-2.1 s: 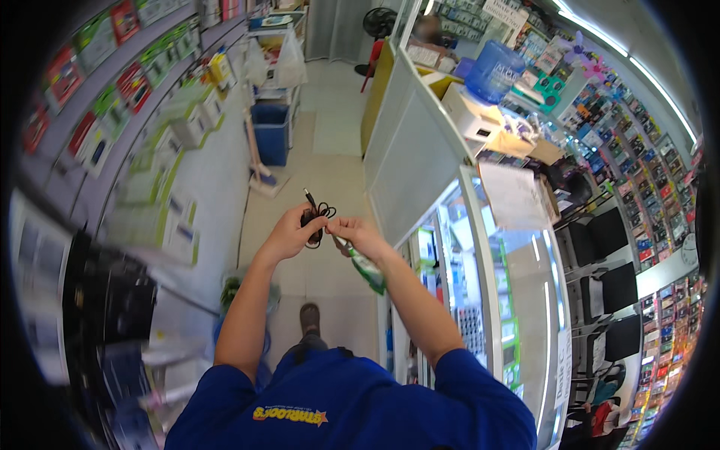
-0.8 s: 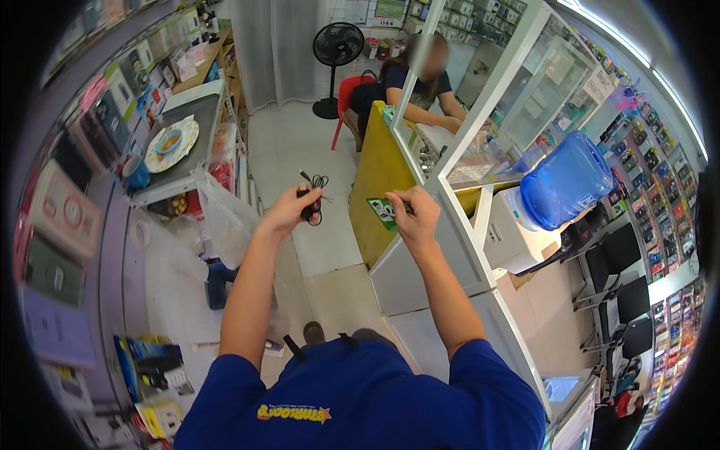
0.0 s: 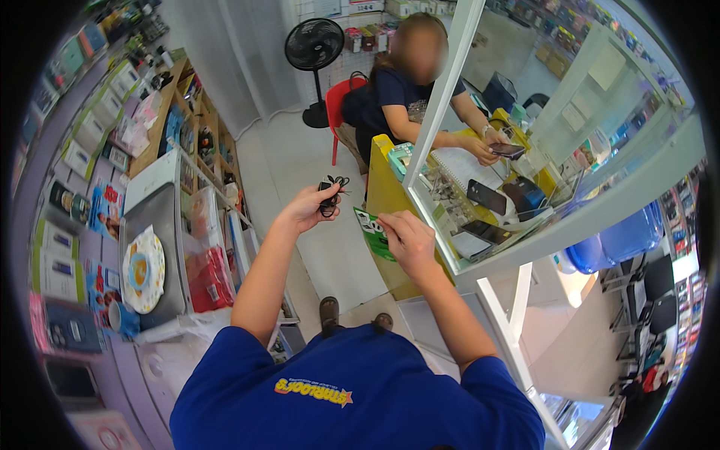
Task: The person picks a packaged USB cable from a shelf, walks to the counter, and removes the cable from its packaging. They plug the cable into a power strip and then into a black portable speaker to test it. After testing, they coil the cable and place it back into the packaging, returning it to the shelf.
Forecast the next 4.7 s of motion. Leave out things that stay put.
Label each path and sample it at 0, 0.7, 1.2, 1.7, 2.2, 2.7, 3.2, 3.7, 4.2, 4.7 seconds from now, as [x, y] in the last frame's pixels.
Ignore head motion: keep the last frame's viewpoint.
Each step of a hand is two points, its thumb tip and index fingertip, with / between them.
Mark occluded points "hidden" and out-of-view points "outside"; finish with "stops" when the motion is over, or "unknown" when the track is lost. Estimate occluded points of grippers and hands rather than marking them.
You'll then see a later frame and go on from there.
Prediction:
black USB cable: [331, 195] [336, 169] [350, 189] [402, 263] outside hidden hidden hidden hidden hidden
green and clear packaging pouch: [375, 233] [388, 203] [397, 213] [415, 284] outside outside hidden hidden hidden hidden
thin black twist tie: hidden hidden [364, 196] [407, 280] outside outside hidden hidden hidden hidden
left hand: [337, 184]/[342, 192] [345, 162]/[348, 169] [356, 185]/[361, 192] [407, 269]/[404, 274] outside unknown
right hand: [383, 221]/[386, 216] [408, 231]/[408, 225] [404, 244]/[403, 240] [402, 320]/[407, 314] outside unknown

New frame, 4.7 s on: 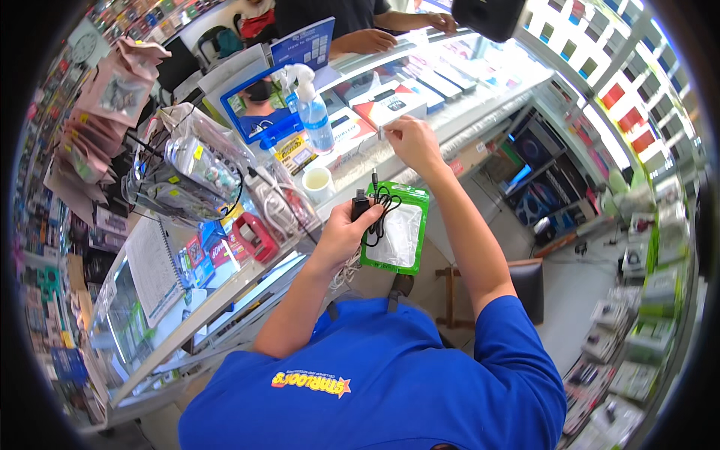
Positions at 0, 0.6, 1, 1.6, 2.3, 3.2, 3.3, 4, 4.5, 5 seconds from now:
black USB cable: [376, 207] [400, 168] [431, 130] [407, 151] [361, 189] [331, 190] [333, 183] [315, 162] [300, 164] [299, 164]
green and clear packaging pouch: [395, 228] [397, 172] [399, 148] [359, 179] [320, 192] [315, 177] [317, 177] [320, 198] [241, 267] [253, 263]
thin black twist tie: [380, 133] hidden hidden hidden [327, 130] [327, 130] [327, 130] [327, 130] hidden hidden
left hand: [379, 207]/[383, 211] [386, 155]/[386, 162] [376, 137]/[383, 152] [327, 181]/[343, 199] [354, 207]/[333, 213] [343, 173]/[335, 185] [347, 171]/[334, 180] [340, 210]/[325, 207] [219, 271]/[217, 250] [251, 218]/[253, 219]
right hand: [391, 133]/[392, 128] [439, 82]/[427, 90] [501, 46]/[490, 45] [486, 27]/[480, 30] [371, 125]/[371, 131] [352, 203]/[322, 178] [348, 199]/[320, 176] [323, 166]/[307, 168] [301, 165]/[290, 168] [316, 174]/[287, 161]

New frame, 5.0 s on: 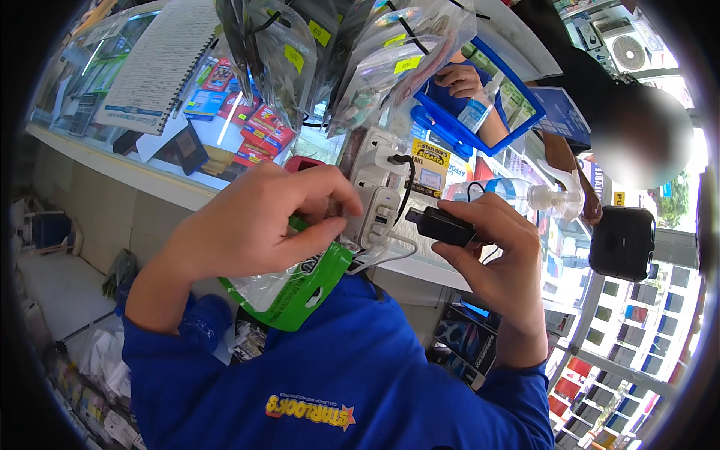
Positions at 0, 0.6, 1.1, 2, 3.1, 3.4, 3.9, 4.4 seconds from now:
black USB cable: [448, 227] [429, 227] [406, 225] [403, 218] [470, 256] [531, 293] [593, 248] [593, 245]
green and clear packaging pouch: [287, 281] [315, 303] [315, 294] [316, 254] [473, 381] [522, 348] [562, 320] [547, 298]
left hand: [343, 224]/[342, 220] [369, 260]/[358, 253] [373, 244]/[358, 237] [377, 178]/[383, 200] [506, 338]/[477, 283] [535, 395]/[513, 343] [582, 285]/[568, 281] [564, 270]/[553, 268]
right hand: [443, 255]/[444, 209] [454, 246]/[439, 217] [453, 252]/[426, 221] [447, 241]/[421, 218] [463, 233]/[461, 219] [527, 256]/[532, 254] [618, 253]/[620, 254] [627, 256]/[631, 255]

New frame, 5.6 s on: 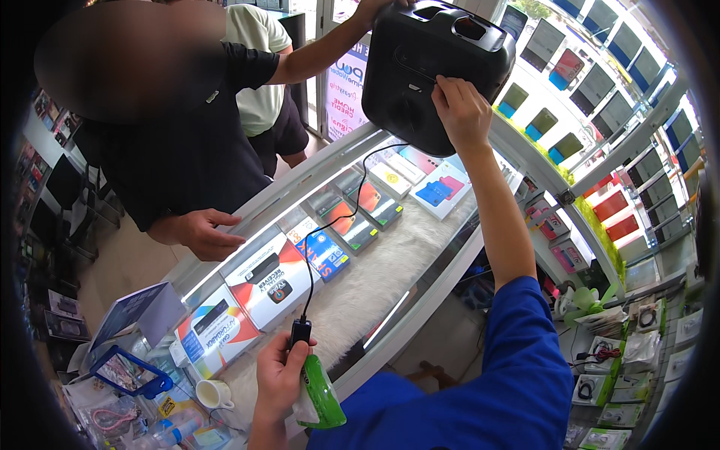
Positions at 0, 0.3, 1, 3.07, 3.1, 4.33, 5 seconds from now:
black USB cable: [328, 225] [316, 284] [289, 339] [339, 238] [340, 238] [342, 232] [291, 285]
green and clear packaging pouch: [317, 395] [291, 429] outside [283, 414] [283, 412] [281, 405] [284, 426]
left hand: [305, 341]/[310, 342] [289, 376]/[298, 371] [274, 399]/[288, 399] [254, 343]/[284, 360] [253, 342]/[283, 359] [253, 337]/[282, 351] [253, 350]/[283, 363]
right hand: [438, 85]/[440, 80] [394, 193]/[398, 194] [328, 270]/[330, 273] [427, 76]/[406, 76] [427, 77]/[406, 76] [433, 73]/[413, 69] [330, 171]/[309, 186]

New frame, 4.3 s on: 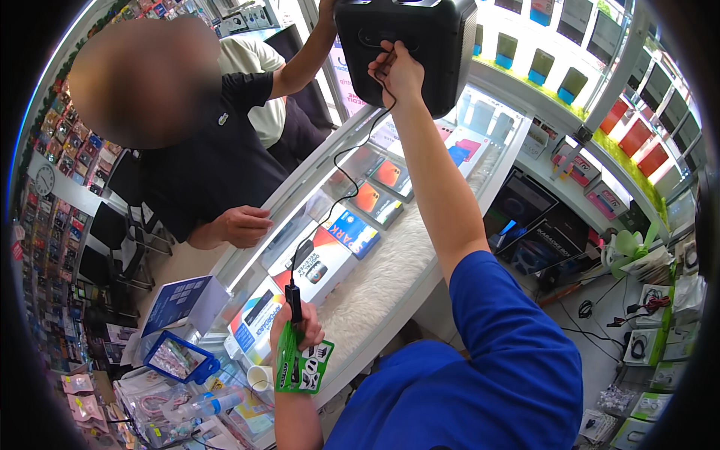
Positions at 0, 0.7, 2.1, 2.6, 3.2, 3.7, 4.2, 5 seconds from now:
black USB cable: [342, 198] [304, 250] [300, 362] [276, 373] [235, 440] outside outside [348, 441]
green and clear packaging pouch: [302, 362] [304, 375] [280, 409] stops
left hand: [279, 303]/[306, 315] [278, 313]/[306, 325] [279, 374]/[269, 375] [289, 389]/[281, 366] [209, 435]/[231, 427] [308, 425]/[316, 421] [354, 442]/[371, 427] [347, 419]/[354, 426]
right hand: [399, 43]/[380, 46] [319, 148]/[309, 166] [294, 342]/[292, 351] [263, 375]/[263, 369] outside/[213, 399] outside [288, 448]/[276, 438] [332, 446]/[307, 437]

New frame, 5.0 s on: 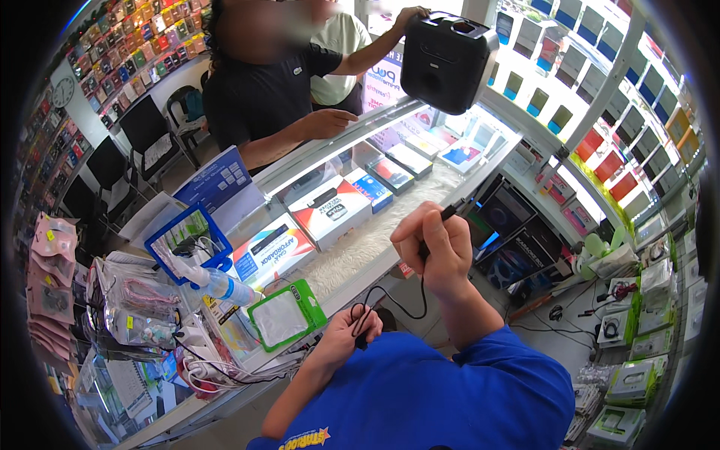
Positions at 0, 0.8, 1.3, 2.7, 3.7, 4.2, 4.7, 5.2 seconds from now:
black USB cable: [394, 301] [360, 286] [330, 288] [295, 345] [297, 334] [311, 330] [321, 348] [315, 348]
thin black twist tie: hidden hidden hidden hidden [279, 335] [294, 338] [308, 342] [306, 336]
left hand: [373, 311]/[375, 327] [352, 279]/[361, 296] [348, 285]/[352, 287] [310, 343]/[315, 353] [306, 328]/[317, 340] [302, 325]/[326, 337] [328, 354]/[334, 364] [322, 358]/[328, 368]
right hand: [432, 211]/[391, 237] [362, 216]/[344, 237] [320, 250]/[320, 253] [279, 285]/[273, 280] [310, 325]/[299, 323] [327, 332]/[326, 327] [332, 342]/[314, 341] [327, 338]/[307, 342]

